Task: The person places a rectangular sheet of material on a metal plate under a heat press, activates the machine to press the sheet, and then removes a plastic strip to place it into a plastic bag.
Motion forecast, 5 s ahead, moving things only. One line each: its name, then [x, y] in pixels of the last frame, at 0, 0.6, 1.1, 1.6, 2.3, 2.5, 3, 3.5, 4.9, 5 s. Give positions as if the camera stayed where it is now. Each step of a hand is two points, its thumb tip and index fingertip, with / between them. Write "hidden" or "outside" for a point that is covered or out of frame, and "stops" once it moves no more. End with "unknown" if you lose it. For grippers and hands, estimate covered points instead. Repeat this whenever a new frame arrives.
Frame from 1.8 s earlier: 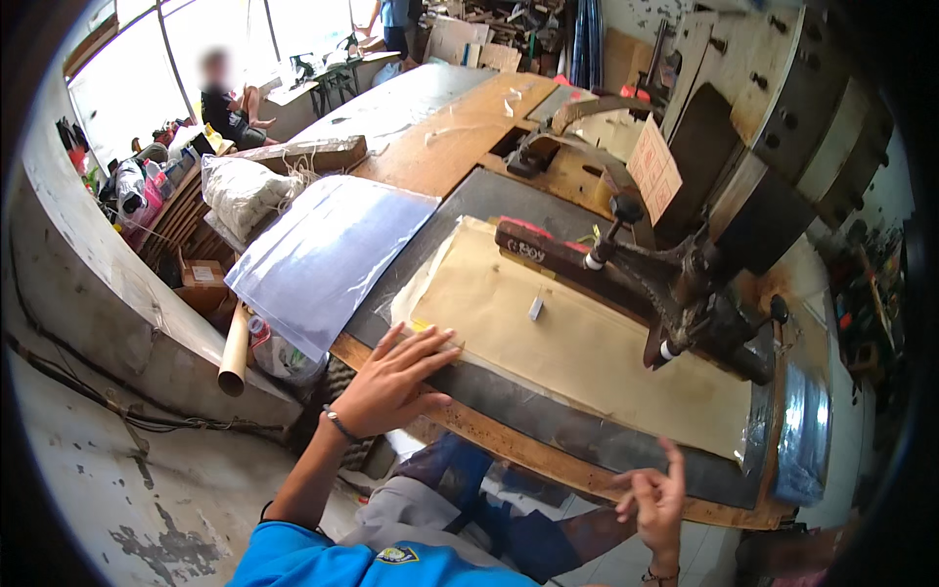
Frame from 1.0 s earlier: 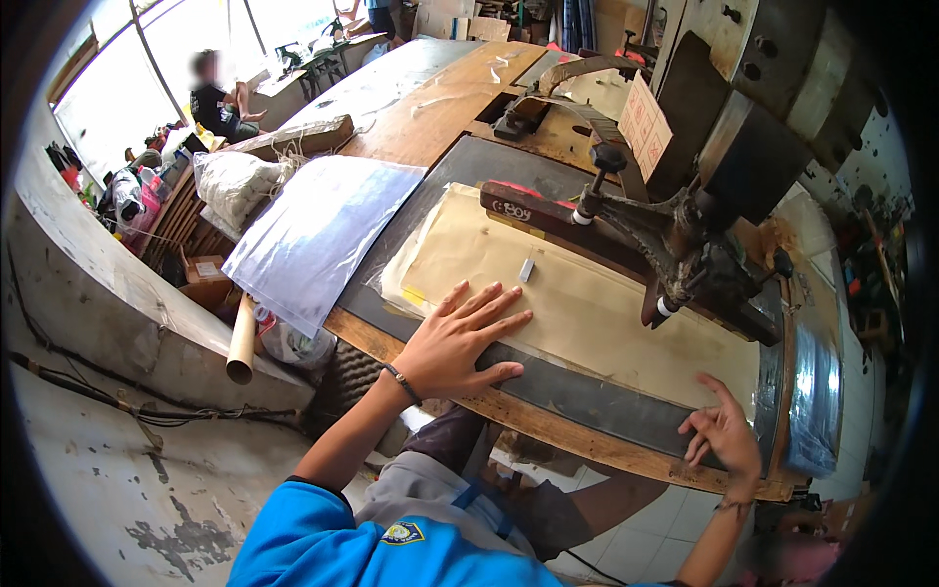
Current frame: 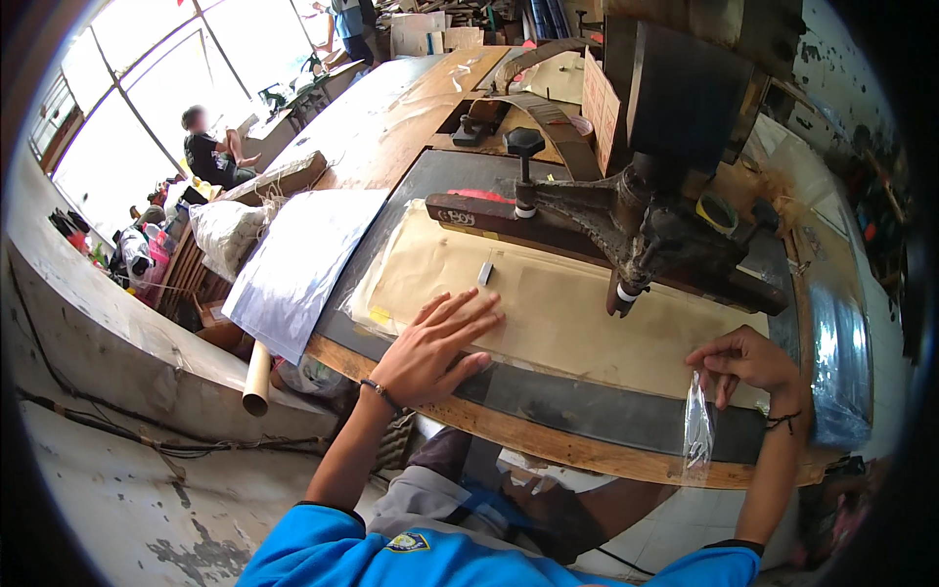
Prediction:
clear plastic sheet: [565, 418] [567, 420] [570, 415] [570, 410] [564, 403] [563, 402] [560, 400] [558, 399] [548, 372] [548, 373]
left hand: [487, 359]/[502, 312] [489, 380]/[512, 332] [478, 360]/[482, 322] [495, 375]/[505, 323] [490, 346]/[500, 309] [485, 342]/[494, 304] unknown
right hand: [709, 364]/[692, 365] [705, 344]/[687, 362] [691, 375]/[687, 335] [658, 391]/[665, 319] [664, 375]/[672, 313] [664, 372]/[671, 312] [663, 372]/[668, 314] [670, 365]/[672, 310] [670, 344]/[682, 292] [672, 343]/[682, 291]

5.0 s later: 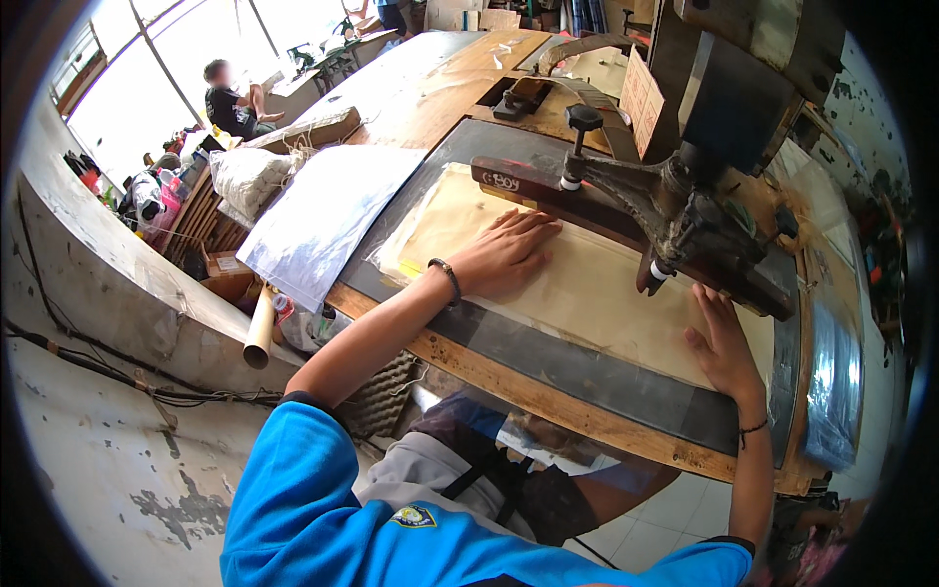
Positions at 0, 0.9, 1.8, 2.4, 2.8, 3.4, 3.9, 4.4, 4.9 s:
clear plastic sheet: [565, 346] [557, 346] [554, 343] [547, 343] [545, 341] [544, 340] [545, 341] [541, 340] [553, 341]
left hand: [545, 255]/[554, 223] [512, 257]/[522, 223] [504, 269]/[469, 259] [511, 282]/[470, 263] [513, 282]/[471, 263] [511, 284]/[473, 264] [515, 286]/[471, 265] [511, 286]/[472, 267] [519, 286]/[510, 244]
right hand: [685, 332]/[698, 285] [683, 349]/[690, 301] [708, 348]/[707, 324] [704, 345]/[699, 322] [708, 342]/[702, 324] [711, 352]/[705, 320] [706, 348]/[703, 319] [706, 353]/[703, 323] [707, 356]/[705, 320]

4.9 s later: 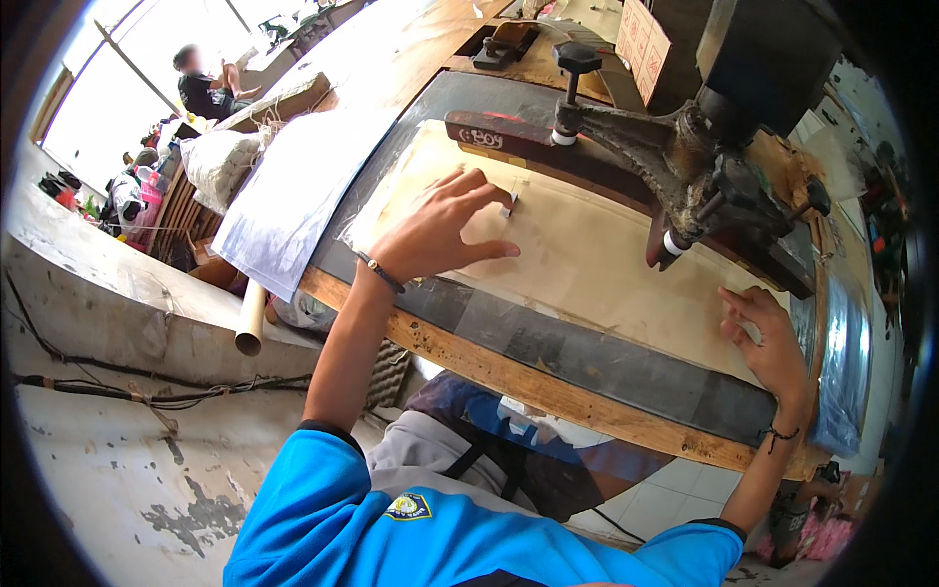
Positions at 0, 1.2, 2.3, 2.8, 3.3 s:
clear plastic sheet: [555, 318] [557, 333] [561, 342] [568, 348] [562, 338]
left hand: [514, 256]/[501, 207] [504, 283]/[509, 208] [499, 323]/[502, 262] stops
right hand: [724, 332]/[722, 291] [717, 328]/[724, 285] [752, 381]/[752, 368] [711, 360]/[714, 329] [716, 355]/[714, 326]

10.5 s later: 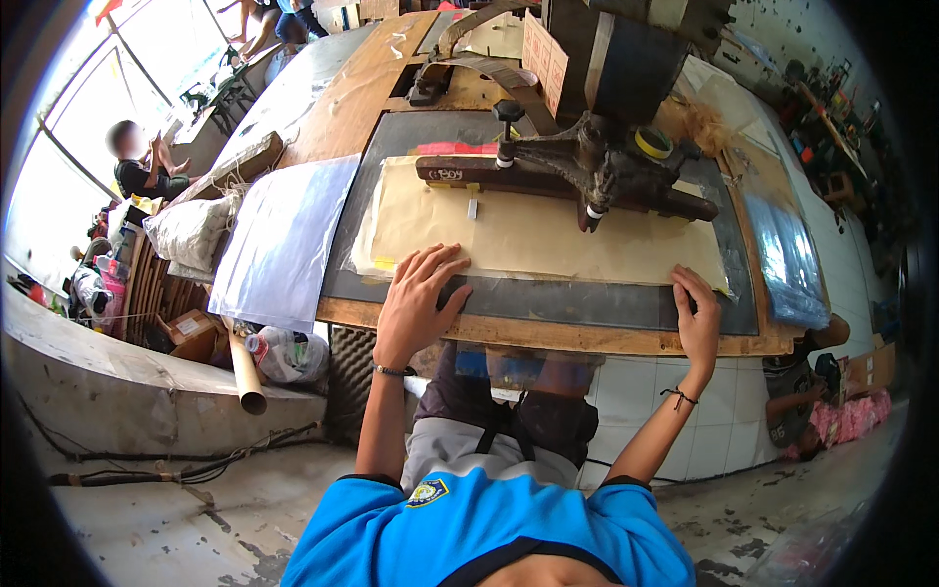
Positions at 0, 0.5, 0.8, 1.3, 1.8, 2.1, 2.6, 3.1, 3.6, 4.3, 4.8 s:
left hand: [467, 289]/[465, 262] [463, 287]/[461, 262] [462, 285]/[461, 259] [467, 288]/[464, 262] [466, 289]/[463, 262] [465, 289]/[463, 262] [463, 289]/[463, 261] [471, 293]/[472, 262] [538, 336]/[537, 311] [523, 301]/[531, 257] [532, 334]/[541, 274]
right hand: [676, 284]/[675, 274] [674, 283]/[673, 273] [674, 279]/[673, 270] [676, 283]/[674, 274] [678, 282]/[678, 271] [627, 279]/[631, 256] [582, 285]/[591, 245] [612, 344]/[610, 321] [579, 322]/[591, 275] [572, 338]/[570, 289] [564, 312]/[570, 264]

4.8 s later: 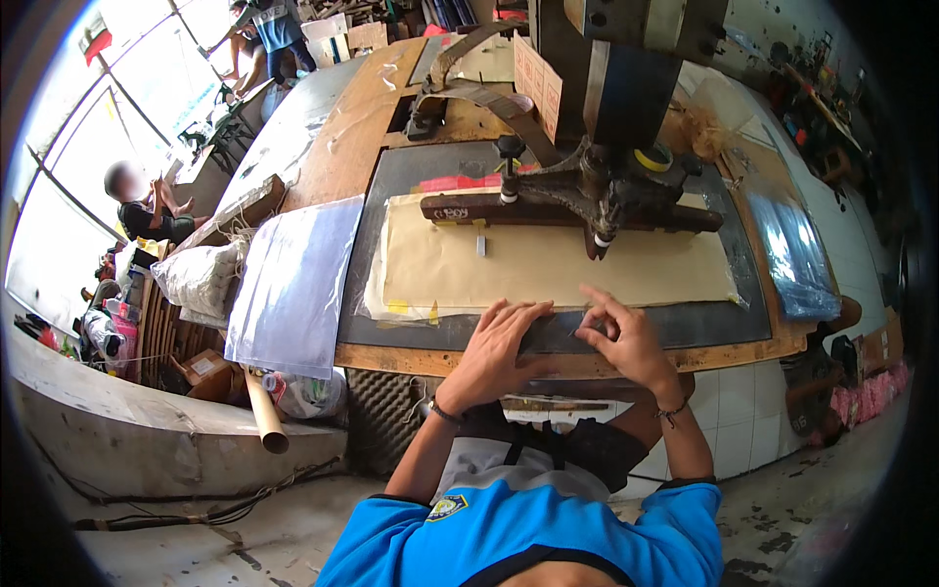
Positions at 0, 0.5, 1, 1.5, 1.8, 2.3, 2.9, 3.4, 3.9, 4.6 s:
clear plastic sheet: [546, 326] [550, 325] [548, 313] [548, 308] [542, 310] [531, 309] [529, 312] [526, 311] [533, 311] [539, 311]
left hand: [549, 365]/[553, 307] [535, 354]/[538, 346] [503, 342]/[497, 337] [483, 319]/[517, 283] [510, 334]/[524, 293] [499, 344]/[494, 291] [518, 343]/[510, 293] [456, 334]/[448, 294] [527, 323]/[521, 288] [486, 299]/[484, 300]
right hand: [579, 341]/[581, 293] [583, 337]/[581, 326] [595, 309]/[594, 301] [604, 310]/[591, 300] [562, 341]/[556, 310] [545, 354]/[544, 301] [551, 353]/[555, 301] [590, 346]/[594, 296] [558, 318]/[561, 299] [589, 302]/[588, 299]

